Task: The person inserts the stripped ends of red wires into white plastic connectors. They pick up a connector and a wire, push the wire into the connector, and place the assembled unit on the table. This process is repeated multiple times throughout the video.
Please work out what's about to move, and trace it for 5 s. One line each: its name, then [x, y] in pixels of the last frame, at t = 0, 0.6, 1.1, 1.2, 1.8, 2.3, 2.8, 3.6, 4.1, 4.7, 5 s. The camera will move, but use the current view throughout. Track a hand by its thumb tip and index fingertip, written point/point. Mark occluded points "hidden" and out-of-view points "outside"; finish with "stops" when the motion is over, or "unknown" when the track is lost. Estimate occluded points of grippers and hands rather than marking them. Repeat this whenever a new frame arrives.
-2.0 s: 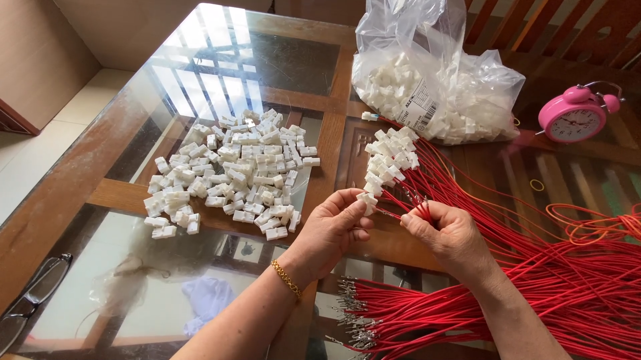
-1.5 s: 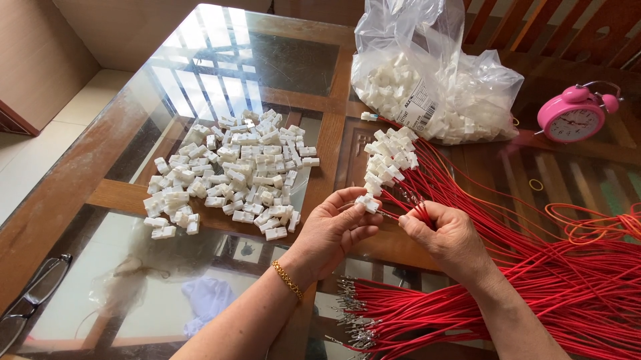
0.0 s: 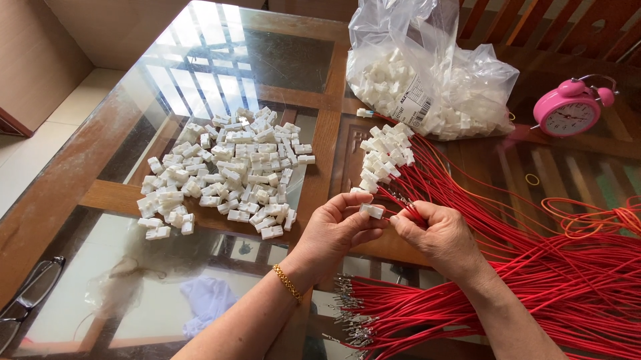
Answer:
white plastic connector: [372, 211] [377, 212] [393, 175] [395, 170] hidden hidden hidden hidden hidden hidden hidden
white plastic connector: hidden hidden hidden hidden hidden [327, 161] [365, 202] [366, 207] stops
white plastic connector: hidden hidden hidden hidden hidden hidden [363, 215] [356, 223] [355, 227] [355, 232] [355, 233]
small bunch of red wires: [413, 214] [416, 214] [422, 190] [432, 182] [417, 194] [405, 203] [411, 204] [431, 205] stops
left hand: [369, 212]/[372, 198] [374, 216]/[376, 200] [352, 204]/[352, 172] [327, 187]/[333, 169] [292, 160]/[308, 160] [338, 165]/[340, 148] [358, 205]/[371, 196] [355, 200]/[367, 197] [372, 210]/[380, 202] [358, 195]/[375, 217] [361, 196]/[377, 221]
right hand: [398, 222]/[398, 227] [397, 221]/[396, 226] [415, 194]/[407, 189] [424, 187]/[418, 182] [412, 205]/[409, 207] [401, 208]/[398, 211] [402, 210]/[400, 214] [406, 213]/[407, 216] stops

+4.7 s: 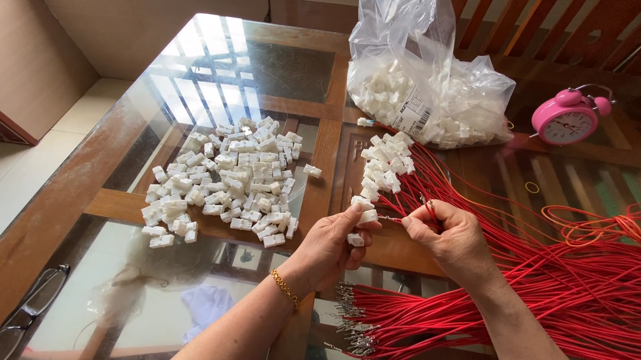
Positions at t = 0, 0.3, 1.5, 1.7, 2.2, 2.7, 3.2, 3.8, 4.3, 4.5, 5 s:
white plastic connector: [368, 216] [369, 218] [376, 228] [377, 229] [367, 207] hidden hidden hidden hidden hidden hidden
white plastic connector: [356, 240] [356, 241] [360, 249] [361, 249] [358, 225] hidden hidden [361, 212] [369, 215] [370, 216] [373, 219]
small bunch of red wires: [432, 214] [433, 214] [414, 224] [414, 226] [450, 185] [403, 209] [393, 218] [401, 221] [403, 220] [400, 223] [398, 224]
left hand: [358, 203]/[376, 225] [361, 204]/[378, 229] [370, 211]/[381, 238] [371, 212]/[381, 238] [353, 200]/[370, 202] [366, 212]/[371, 201] [369, 205]/[372, 212] [358, 217]/[363, 197] [358, 209]/[372, 203] [360, 209]/[373, 205] [363, 210]/[377, 207]
right hand: [406, 223]/[408, 225] [406, 223]/[407, 224] [394, 232]/[394, 234] [391, 233]/[392, 234] [436, 192]/[428, 184] [403, 214]/[396, 214] [392, 222]/[393, 222] [405, 224]/[402, 228] [407, 227]/[405, 227] [404, 229]/[402, 225] [401, 231]/[400, 228]

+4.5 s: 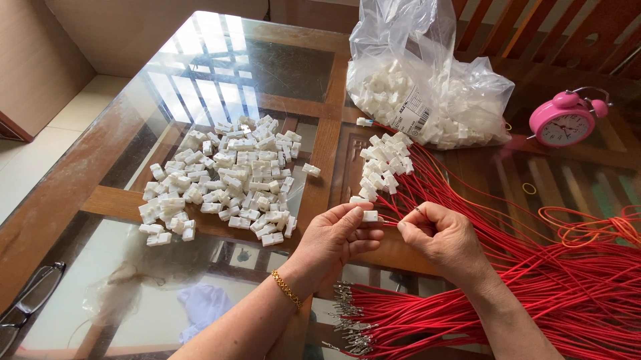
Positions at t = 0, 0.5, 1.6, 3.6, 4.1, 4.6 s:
small bunch of red wires: [399, 223] [397, 224] [395, 226] [412, 201] [392, 214] [390, 219]
right hand: [403, 229]/[401, 225] [399, 231]/[398, 228] [396, 232]/[397, 231] [411, 210]/[410, 200] [393, 222]/[392, 219] [388, 219]/[389, 217]

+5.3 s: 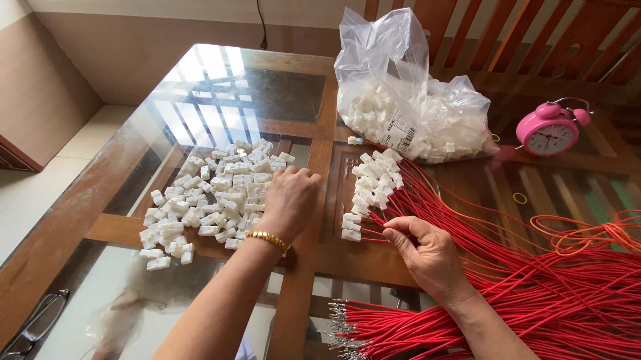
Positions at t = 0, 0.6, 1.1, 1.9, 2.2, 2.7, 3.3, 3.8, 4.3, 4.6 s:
white plastic connector: [330, 199] [354, 210] [354, 215] [362, 217] [365, 221] [368, 224] [368, 224] [372, 227] stops
small bunch of red wires: [383, 226] [394, 226] [394, 233] [396, 228] [394, 230] [390, 233] stops
left hand: [304, 187]/[313, 196] [355, 210]/[355, 201] [352, 208]/[351, 201] [354, 212]/[355, 207] [359, 215]/[359, 210] [363, 217]/[362, 211] [364, 220]/[364, 213] [369, 224]/[367, 216] stops
right hand: [386, 234]/[385, 228] [398, 226]/[396, 231] [397, 234]/[398, 238] [399, 230]/[399, 239] [396, 231]/[398, 238] [391, 236]/[393, 239] stops

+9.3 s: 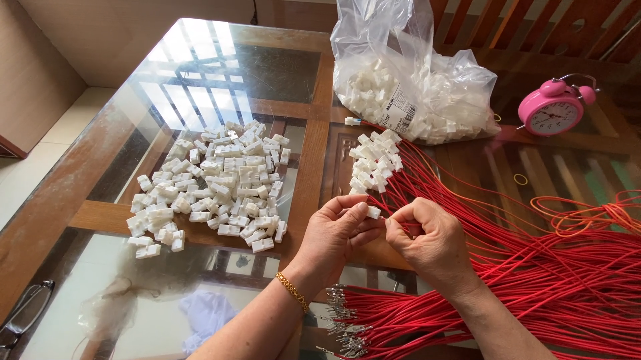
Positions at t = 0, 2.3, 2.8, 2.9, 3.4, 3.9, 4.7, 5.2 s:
white plastic connector: [372, 212] [363, 204] [363, 204] [363, 204] [347, 220] stops
white plastic connector: hidden hidden hidden hidden hidden hidden [339, 189] [354, 184]
red wire with metal tip: hidden hidden hidden hidden hidden [359, 299] [402, 203] [394, 195]
left hand: [363, 205]/[366, 199] [355, 199]/[356, 189] [355, 200]/[355, 190] [354, 200]/[355, 189] [342, 191]/[340, 172] [283, 237]/[283, 210] [353, 205]/[345, 174] [348, 182]/[346, 165]

